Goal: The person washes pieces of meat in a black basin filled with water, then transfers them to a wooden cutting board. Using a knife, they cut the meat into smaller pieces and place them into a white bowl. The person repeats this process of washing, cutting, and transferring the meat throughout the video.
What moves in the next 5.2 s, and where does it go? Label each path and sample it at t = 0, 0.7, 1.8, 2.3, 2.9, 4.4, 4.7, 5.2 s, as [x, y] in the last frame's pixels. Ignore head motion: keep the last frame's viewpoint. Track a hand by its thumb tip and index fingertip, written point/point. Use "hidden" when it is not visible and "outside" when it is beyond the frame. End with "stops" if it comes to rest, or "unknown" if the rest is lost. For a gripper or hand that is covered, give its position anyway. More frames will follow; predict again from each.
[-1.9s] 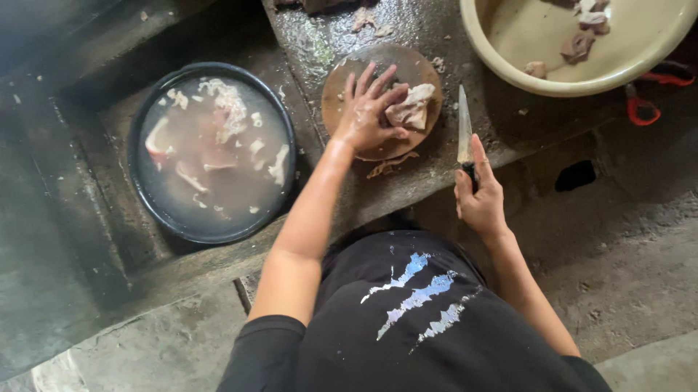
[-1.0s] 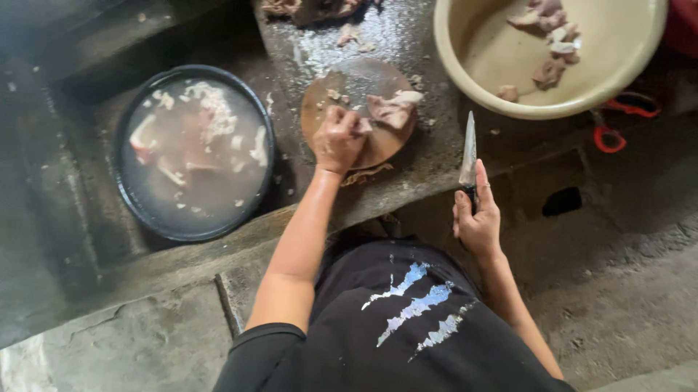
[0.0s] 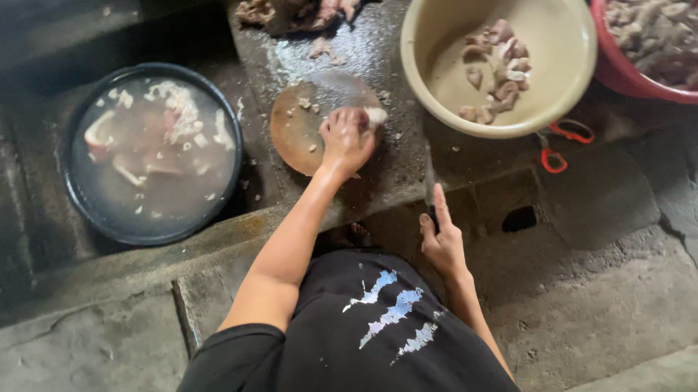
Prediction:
black-handled knife: [430, 187] [349, 138] [332, 144] [338, 165] [351, 192] [375, 193] [370, 174] [380, 165]
meat chunk with white fat: [372, 118] [356, 144] [349, 152] [346, 150] [346, 149] hidden hidden hidden
left hand: [374, 137]/[365, 116] [349, 160]/[346, 154] [336, 169]/[333, 158] [333, 164]/[327, 157] [335, 158]/[320, 150] [237, 149]/[216, 146] [205, 209]/[198, 210] [248, 185]/[251, 184]
right hand: [422, 218]/[440, 185] [365, 177]/[358, 147] [348, 177]/[343, 147] [356, 199]/[351, 168] [364, 209]/[356, 183] [382, 224]/[387, 192] [370, 207]/[379, 177] [376, 192]/[389, 164]

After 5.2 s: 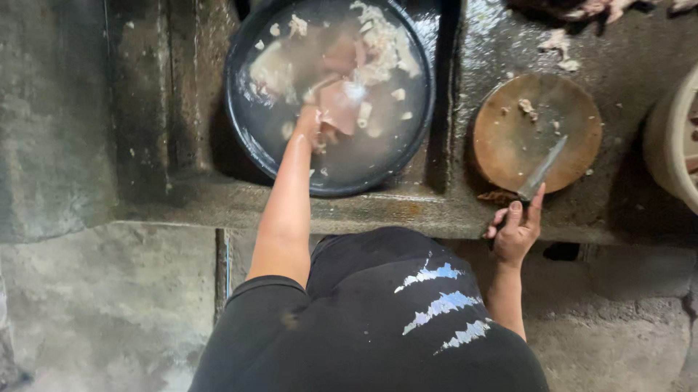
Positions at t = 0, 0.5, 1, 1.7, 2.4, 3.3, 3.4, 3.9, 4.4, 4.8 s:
black-handled knife: [534, 181] [539, 180] [536, 183] [503, 62] [638, 179] [611, 239] [614, 242] [604, 256] stops
long strip of pink meat and skin: hidden hidden [331, 65] [381, 83] [512, 109] stops
handful of pink meat slices: hidden hidden hidden hidden [338, 72] [388, 120] [399, 119] [663, 93] [604, 102] [604, 102]
left hand: [335, 110]/[335, 110] [324, 94]/[309, 79] [360, 82]/[357, 80] [389, 97]/[388, 96] [546, 73]/[530, 45] [386, 110]/[388, 98] [396, 95]/[392, 89] [661, 86]/[654, 72] [369, 65]/[332, 42] [393, 102]/[373, 98]
right hand: [513, 204]/[543, 184] [517, 202]/[542, 185] [510, 204]/[535, 187] [496, 88]/[515, 77] [599, 183]/[591, 184] [561, 228]/[571, 230] [560, 230]/[570, 232] [557, 246]/[564, 247] [561, 247]/[567, 248] [557, 243]/[563, 245]

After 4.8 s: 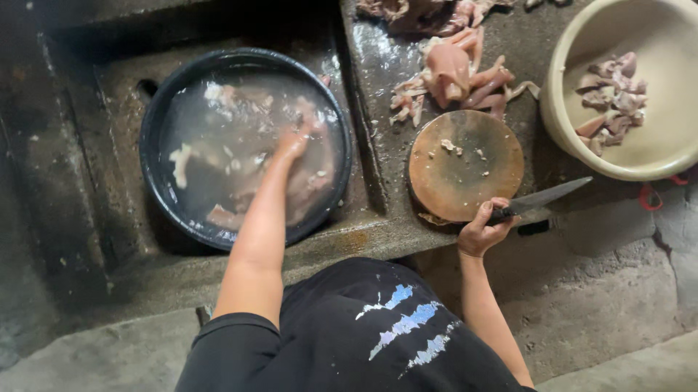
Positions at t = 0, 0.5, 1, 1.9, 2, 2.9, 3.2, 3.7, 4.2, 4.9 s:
handful of pink meat slices: [305, 180] [315, 163] [464, 18] [446, 59] [446, 59] [446, 59] [446, 59] [446, 59] hidden hidden
handful of pale meat strips: hidden hidden hidden hidden hidden [319, 134] [323, 144] [326, 128] [460, 62] [460, 62]
left hand: [311, 121]/[298, 122] [323, 145]/[319, 142] [467, 33]/[463, 5] [370, 49]/[352, 33] [370, 45]/[344, 18] [319, 107]/[314, 111] [318, 122]/[321, 121] [313, 110]/[323, 108] [412, 48]/[400, 39] [335, 100]/[347, 103]

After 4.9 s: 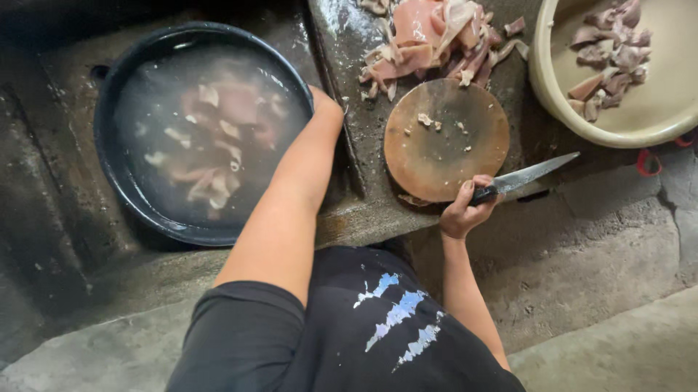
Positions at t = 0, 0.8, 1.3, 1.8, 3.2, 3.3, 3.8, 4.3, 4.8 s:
black-handled knife: [520, 177] [529, 171] [572, 178] [535, 161] [390, 113] stops
large bunch of meat and skin: hidden hidden hidden hidden [285, 149] [295, 155] [278, 146] [434, 12] [419, 42]
left hand: [310, 75]/[324, 76] [339, 174]/[336, 164] [515, 14]/[504, 7] outside [249, 166]/[255, 157] [263, 167]/[265, 164] [245, 135]/[244, 130] [373, 20]/outside [218, 96]/[195, 84]
right hand: [470, 183]/[476, 183] [485, 181]/[489, 183] [523, 195]/[526, 198] [500, 182]/[505, 182] [247, 151]/[270, 141] [260, 158]/[283, 149] [238, 127]/[239, 119] outside [374, 71]/[400, 7]

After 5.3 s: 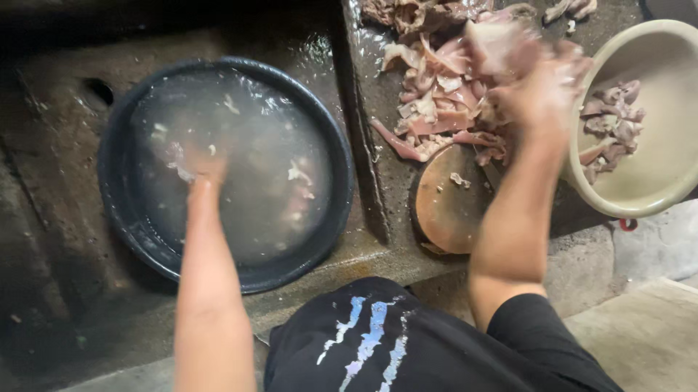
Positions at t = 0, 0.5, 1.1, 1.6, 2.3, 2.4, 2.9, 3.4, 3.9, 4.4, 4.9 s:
large bunch of meat and skin: [491, 60] [432, 94] stops
left hand: [227, 148]/[199, 132] [244, 173]/[227, 157] [278, 220]/[274, 211] [346, 178]/[346, 161] [214, 170]/[180, 149] [205, 182]/[172, 161] [246, 175]/[235, 163] [238, 187]/[246, 179] [240, 144]/[218, 121] [244, 203]/[235, 188] [266, 231]/[266, 224]
right hand: [505, 65]/[524, 27] [241, 166]/[239, 142] [278, 215]/[278, 196] [338, 169]/[339, 158] [333, 186]/[331, 167] [268, 198]/[267, 163] [264, 194]/[249, 172] [257, 231]/[264, 225] [349, 149]/[350, 131] [260, 176]/[252, 163] [270, 223]/[275, 220]

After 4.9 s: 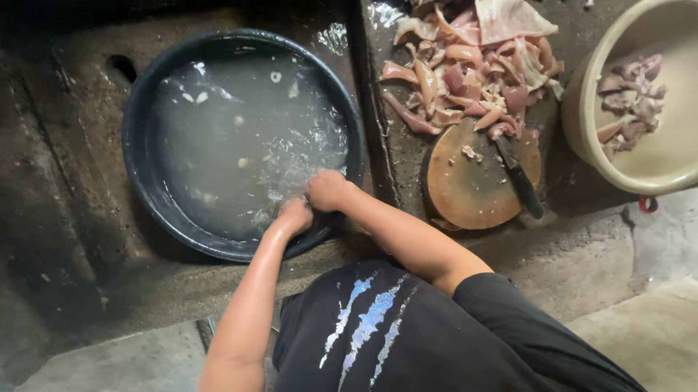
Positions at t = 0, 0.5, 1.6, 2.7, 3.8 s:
cream plastic bowl: [638, 96] [638, 96] [638, 96] [638, 96] [543, 136]
left hand: [307, 209]/[306, 204] [425, 112]/[412, 70] [276, 206]/[268, 189] [272, 205]/[258, 181] [398, 153]/[400, 137]
right hand: [313, 198]/[318, 196] [521, 100]/[520, 84] [287, 199]/[286, 194] [284, 199]/[285, 199] [543, 196]/[516, 179]

